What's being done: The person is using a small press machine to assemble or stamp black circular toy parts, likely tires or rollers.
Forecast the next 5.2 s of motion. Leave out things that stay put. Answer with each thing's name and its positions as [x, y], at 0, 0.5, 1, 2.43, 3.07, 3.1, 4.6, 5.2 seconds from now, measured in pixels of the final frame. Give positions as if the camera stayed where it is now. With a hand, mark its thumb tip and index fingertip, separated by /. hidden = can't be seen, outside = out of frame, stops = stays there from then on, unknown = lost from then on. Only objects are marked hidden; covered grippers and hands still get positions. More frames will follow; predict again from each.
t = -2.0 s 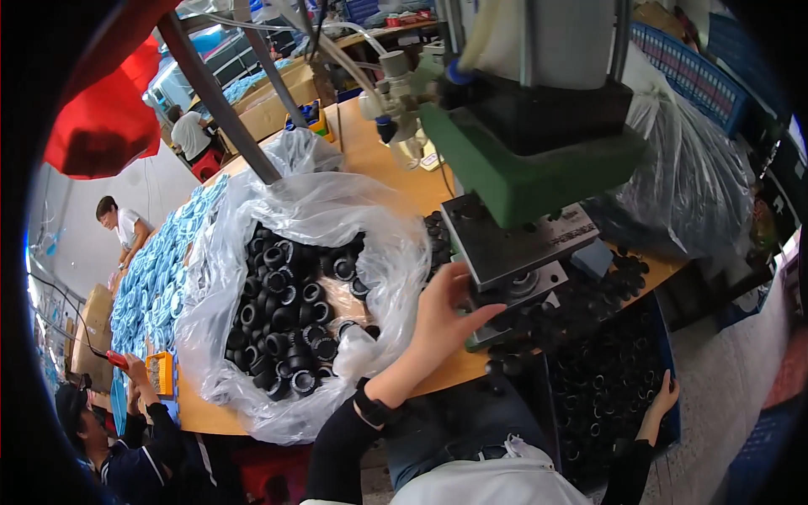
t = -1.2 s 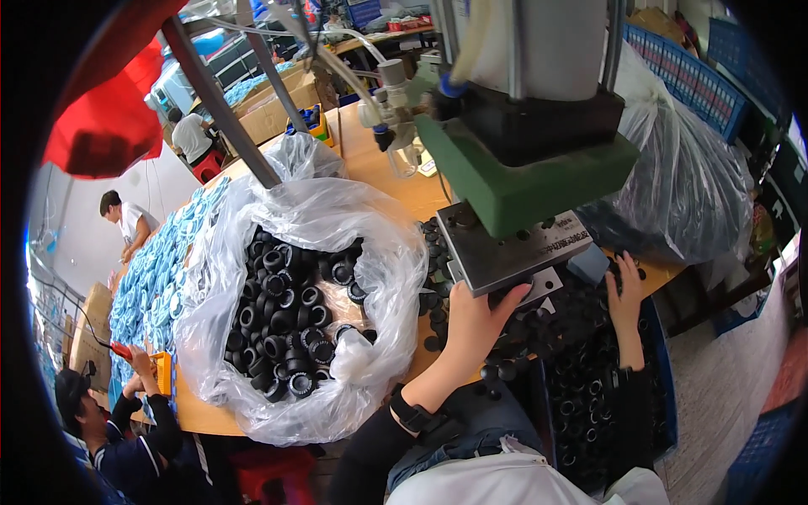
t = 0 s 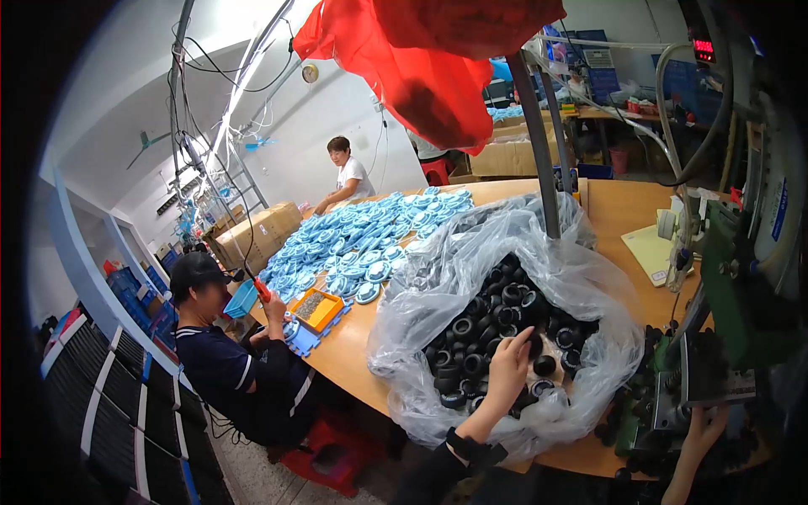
black toy tire: [532, 345] [661, 402] [688, 411] [700, 409] [721, 499] outside hidden hidden
black toy tire: hidden hidden hidden [537, 349] [679, 414] [680, 412] hidden [694, 413]
left hand: [532, 346]/[531, 331] [667, 422]/[664, 388] [697, 419]/[693, 396] [553, 351]/[549, 335] [689, 423]/[688, 394] [692, 419]/[691, 393] [565, 365]/[561, 351] [567, 359]/[580, 345]
right hand: [694, 406]/[708, 396] [710, 474]/[730, 465] unknown

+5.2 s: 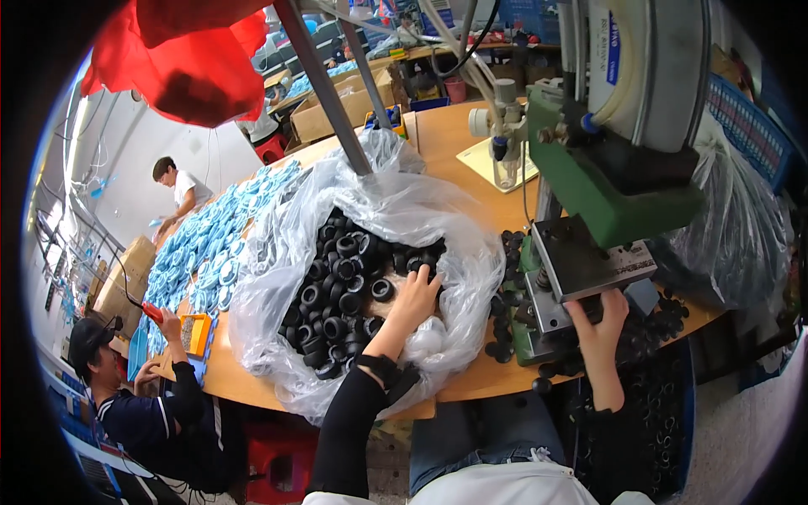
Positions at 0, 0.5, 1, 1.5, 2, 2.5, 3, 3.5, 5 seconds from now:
black toy tire: [591, 307] [664, 378] [646, 440] hidden hidden hidden hidden hidden hidden
black toy tire: [422, 266] [530, 309] [559, 316] [568, 308] [596, 297] [604, 297] [619, 322] [660, 432] hidden
black toy tire: hidden hidden hidden hidden hidden [405, 258] [506, 305] [563, 313] [597, 306]
left hand: [431, 294]/[439, 276] [546, 332]/[528, 288] [586, 306]/[573, 288] [592, 307]/[577, 290] [438, 324]/[432, 316] [420, 280]/[415, 261] [513, 328]/[496, 291] [584, 313]/[573, 295] [454, 306]/[439, 278]
right hand: [572, 303]/[595, 282] [657, 373]/[667, 365] [638, 438]/[655, 438] [636, 291]/[651, 279] [624, 294]/[628, 283] [585, 287]/[602, 268] [606, 327]/[629, 307] [649, 431]/[671, 428] [580, 298]/[602, 282]

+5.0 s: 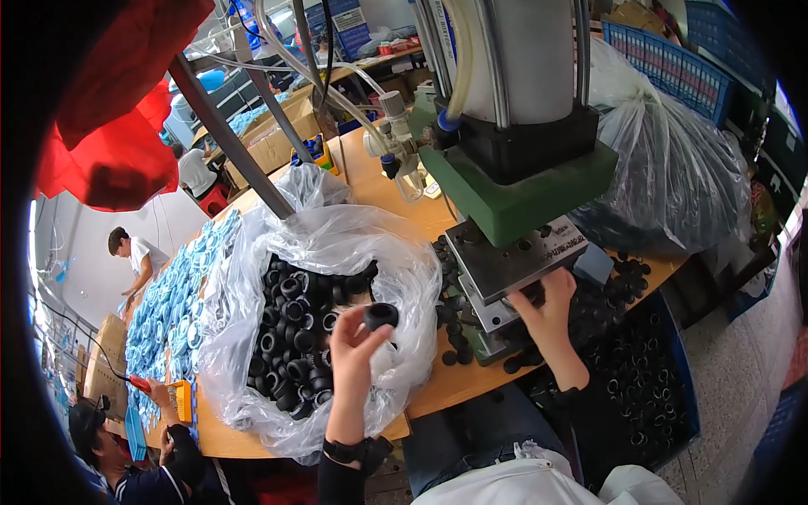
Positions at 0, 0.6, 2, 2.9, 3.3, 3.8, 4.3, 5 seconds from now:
black toy tire: [533, 294] [650, 376] hidden hidden hidden hidden hidden hidden
black toy tire: [380, 317] [504, 305] [522, 293] [547, 292] [650, 388] hidden hidden hidden
black toy tire: hidden hidden hidden [389, 307] [501, 306] [507, 298] [520, 294] [537, 290]
left hand: [388, 330]/[367, 306] [523, 299]/[509, 280] [357, 323]/[348, 317] [405, 323]/[383, 293] [524, 299]/[507, 283] [491, 327]/[465, 292] [370, 274]/[369, 257] [349, 275]/[345, 276]
right hand: [513, 290]/[532, 270] [642, 372]/[660, 363] [535, 286]/[539, 266] [534, 304]/[557, 275] [642, 384]/[658, 375] [592, 287]/[606, 263] [575, 280]/[585, 260] [520, 293]/[526, 260]

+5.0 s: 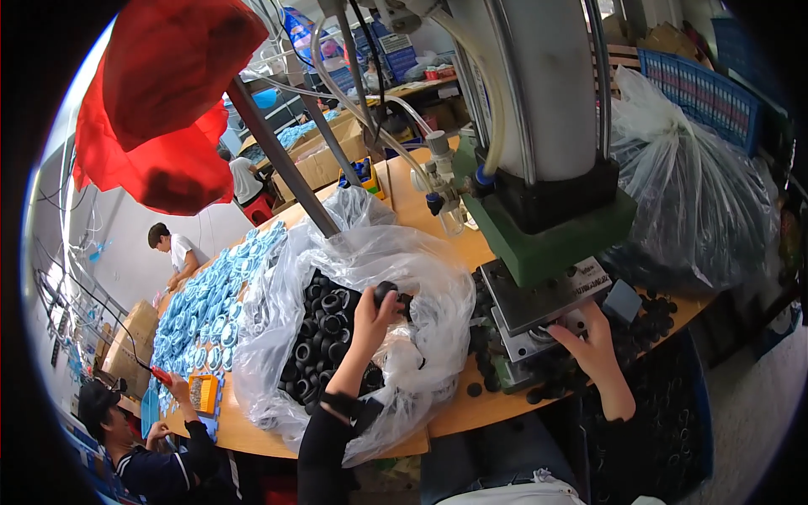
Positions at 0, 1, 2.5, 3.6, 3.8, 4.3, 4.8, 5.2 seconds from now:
black toy tire: [571, 323] [662, 419] hidden hidden hidden hidden hidden hidden
black toy tire: [386, 297] [541, 334] [573, 321] hidden hidden hidden hidden hidden
black toy tire: hidden hidden [403, 318] [538, 333] [550, 323] [558, 322] [566, 322] [578, 329]
black toy tire: hidden hidden hidden hidden [408, 311] [404, 308] [397, 305] [405, 337]
left hand: [395, 294]/[391, 294] [557, 331]/[545, 314] [398, 326]/[395, 304] [553, 333]/[534, 317] [558, 348]/[536, 324] [406, 321]/[403, 307] [407, 311]/[392, 295] [413, 333]/[411, 313]
right hand: [554, 325]/[563, 294] [654, 419]/[675, 411] [551, 321]/[563, 298] [630, 333]/[648, 315] [608, 309]/[620, 292] [594, 326]/[602, 302] [544, 326]/[560, 302] [565, 342]/[589, 313]

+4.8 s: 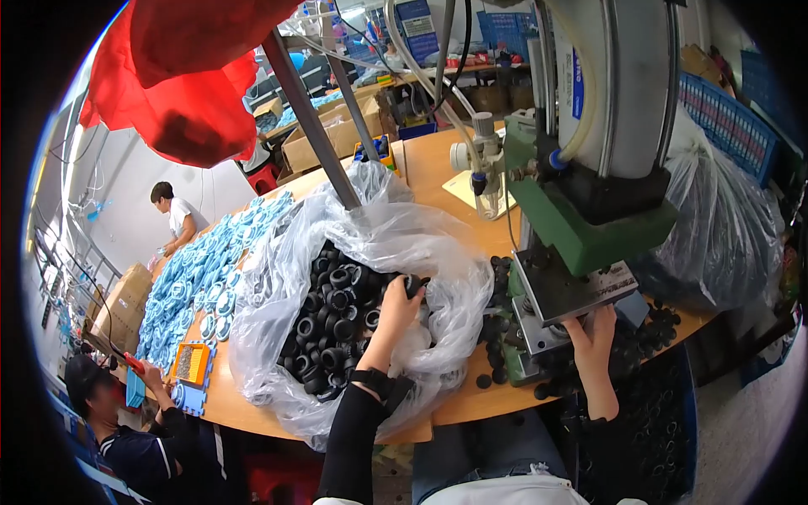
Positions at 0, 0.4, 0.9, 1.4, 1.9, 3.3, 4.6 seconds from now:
black toy tire: [585, 321] [595, 329] [652, 434] [630, 446] hidden hidden hidden
black toy tire: [412, 287] [427, 320] [559, 330] [564, 331] [569, 324] hidden [647, 353]
black toy tire: hidden hidden hidden hidden hidden [434, 317] [558, 318]
left hand: [421, 294]/[407, 276] [435, 316]/[434, 295] [573, 333]/[562, 308] [583, 322]/[569, 308] [584, 340]/[567, 302] [433, 317]/[423, 293] [571, 316]/[561, 301]
right hand: [562, 322]/[580, 300] [581, 340]/[606, 315] [645, 429]/[659, 424] [621, 447]/[640, 442] [635, 322]/[646, 306] [586, 318]/[606, 300] [644, 351]/[661, 336]

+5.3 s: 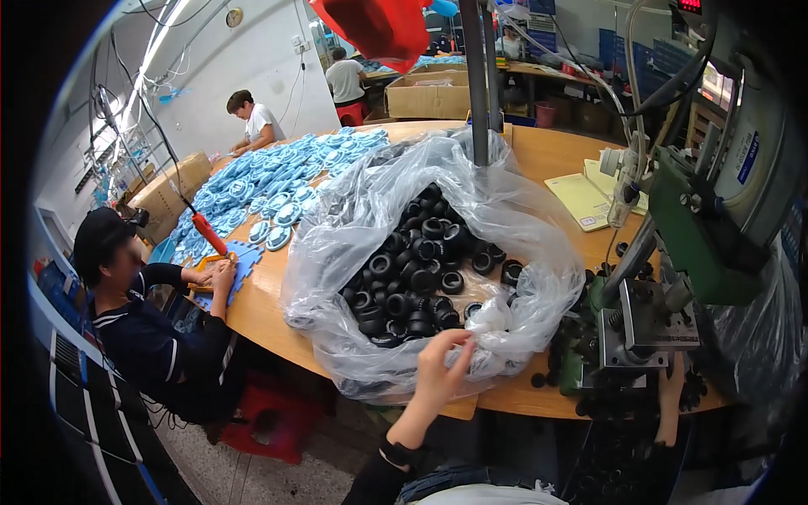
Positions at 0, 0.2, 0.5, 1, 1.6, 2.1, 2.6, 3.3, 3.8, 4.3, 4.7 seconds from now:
black toy tire: [646, 356] [649, 358] [653, 362] [650, 363] [678, 410] outside hidden hidden hidden hidden hidden
black toy tire: hidden hidden hidden [505, 297] [612, 353] [633, 356] [641, 355] hidden hidden hidden [660, 360]
black toy tire: hidden hidden hidden hidden hidden hidden hidden hidden hidden [533, 299] [609, 341]
left hand: [471, 345]/[468, 335] [463, 312]/[461, 300] [455, 293]/[456, 285] [512, 313]/[501, 280] [624, 366]/[623, 339] [653, 358]/[650, 339] [622, 378]/[620, 341] [453, 323]/[449, 312] [461, 282]/[463, 273] [543, 323]/[534, 280] [611, 362]/[607, 323]
right hand: [664, 368]/[677, 350] [661, 387]/[679, 364] [638, 355]/[656, 343] [637, 350]/[652, 342] [669, 413]/[689, 404] [631, 500]/[643, 504] [676, 381]/[689, 369] [673, 378]/[679, 368] [650, 345]/[659, 339] [646, 349]/[661, 342] [644, 357]/[667, 341]

